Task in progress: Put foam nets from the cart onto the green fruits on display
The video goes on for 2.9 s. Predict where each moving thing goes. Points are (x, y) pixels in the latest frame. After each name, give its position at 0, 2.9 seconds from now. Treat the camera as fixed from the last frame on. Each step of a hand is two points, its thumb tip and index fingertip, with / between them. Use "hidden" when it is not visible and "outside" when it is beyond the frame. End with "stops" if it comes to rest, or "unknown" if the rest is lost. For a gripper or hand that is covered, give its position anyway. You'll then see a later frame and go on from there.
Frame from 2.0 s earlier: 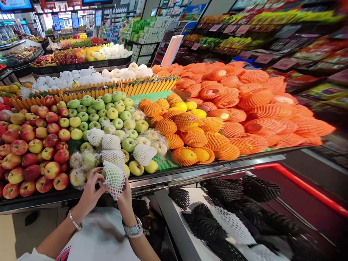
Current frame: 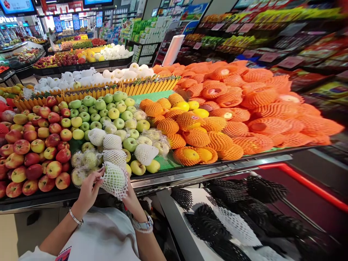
green apple: (114, 179) (108, 183)
left hand: (103, 178)/(105, 180) (110, 211)/(113, 179)
right hand: (113, 187)/(118, 169) (108, 199)/(113, 172)

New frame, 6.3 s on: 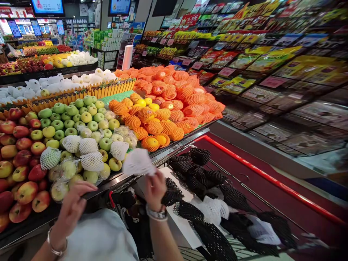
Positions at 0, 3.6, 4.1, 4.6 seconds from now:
white foam net: (138, 163) hidden (85, 189) (87, 193)
yellow-green apple: hidden (137, 158) (128, 165) (104, 176)
right hand: (147, 174)/(145, 172) (132, 160)/(142, 153) (125, 166)/(134, 158) (109, 177)/(102, 165)

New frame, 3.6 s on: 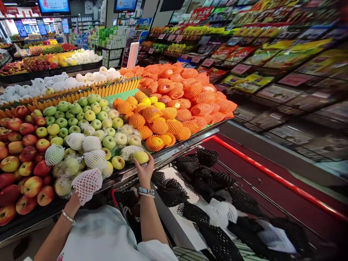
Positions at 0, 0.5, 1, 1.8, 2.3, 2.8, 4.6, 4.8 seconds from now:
white foam net: hidden (88, 185) (90, 188) (93, 187) (83, 180) (95, 182) (99, 177) (96, 181)
yellow-green apple: (141, 157) (131, 163) (107, 173) (99, 181) (88, 177) (96, 181) (99, 177) (96, 181)
right hand: (136, 158)/(146, 152) (128, 164)/(138, 156) (112, 174)/(106, 163) (105, 188)/(97, 165) (101, 177)/(102, 166) (107, 172)/(98, 170) (93, 194)/(100, 161) (87, 194)/(92, 169)

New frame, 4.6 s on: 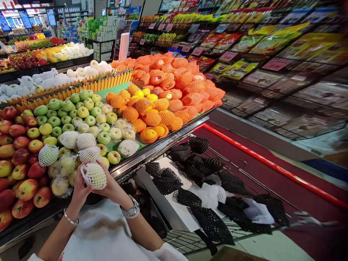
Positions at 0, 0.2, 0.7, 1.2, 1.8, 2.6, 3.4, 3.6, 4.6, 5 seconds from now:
white foam net: (94, 175) (91, 179) (92, 182) (92, 180) (113, 144) (117, 147) stops
yellow-green apple: (94, 175) (91, 179) (92, 182) (92, 180) (113, 144) (117, 147) stops
black foam net: (188, 198) (188, 198) (188, 198) (188, 198) (188, 198) (188, 199) (106, 173) (93, 179) (92, 192) (96, 192)
left hand: (94, 184)/(88, 163) (95, 181)/(86, 162) (89, 175)/(96, 173) (81, 171)/(88, 166) (104, 186)/(103, 168) (106, 181)/(111, 177) (101, 184)/(99, 174) (94, 184)/(92, 181) (86, 180)/(86, 180) (88, 187)/(92, 189)
right hand: (89, 193)/(95, 159) (83, 193)/(86, 168) (81, 194)/(84, 176) (88, 192)/(86, 167) (113, 151)/(113, 137) (181, 201)/(181, 197) (110, 175)/(116, 164) (102, 178)/(104, 172) (96, 191)/(98, 187) (104, 189)/(102, 192)

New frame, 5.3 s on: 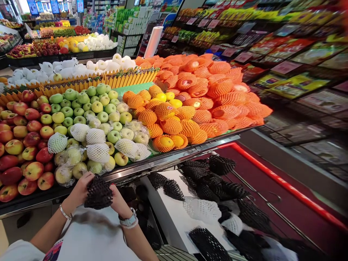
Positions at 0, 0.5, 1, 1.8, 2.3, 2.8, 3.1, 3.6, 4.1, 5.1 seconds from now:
black foam net: (99, 193) (120, 179) (124, 179) (113, 169) (109, 174) (101, 179) (94, 182) (92, 182) (85, 174) (81, 181)
pale green apple in plastic wrap: (95, 166) (96, 165) (95, 166) (93, 167) (77, 168) (85, 174) (87, 178) (91, 179) (86, 173) (87, 179)
left hand: (96, 185)/(97, 187) (96, 170)/(92, 159) (98, 169)/(89, 159) (96, 174)/(84, 155) (66, 170)/(69, 159) (77, 178)/(83, 162) (88, 181)/(90, 171) (93, 184)/(83, 165) (79, 174)/(78, 166) (79, 167)/(80, 161)
right hand: (98, 197)/(103, 197) (120, 177)/(115, 169) (119, 177)/(116, 168) (108, 164)/(103, 155) (107, 172)/(101, 166) unknown

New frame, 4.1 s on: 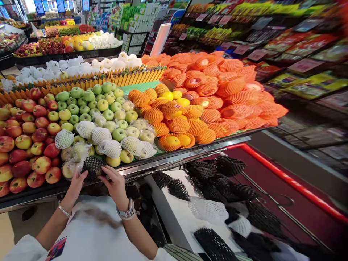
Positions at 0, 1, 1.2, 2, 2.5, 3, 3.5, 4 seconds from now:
black foam net: (93, 168) (92, 174) (94, 175) (93, 174) (96, 172) (97, 174) (93, 178) (93, 170)
pale green apple in plastic wrap: (92, 168) (93, 175) (95, 176) (94, 174) (97, 172) (98, 173) (94, 178) (93, 170)
left hand: (85, 170)/(84, 162) (86, 162)/(87, 157) (85, 164)/(89, 166) (89, 169)/(91, 170) (88, 173)/(87, 165) (88, 175)/(87, 176) (86, 173)/(87, 165) (89, 170)/(91, 164)
right hand: (101, 174)/(97, 166) (94, 186)/(91, 172) (94, 186)/(94, 168) (93, 186)/(93, 168) (95, 185)/(100, 164) (95, 185)/(100, 165) (94, 190)/(98, 167) (100, 180)/(106, 166)

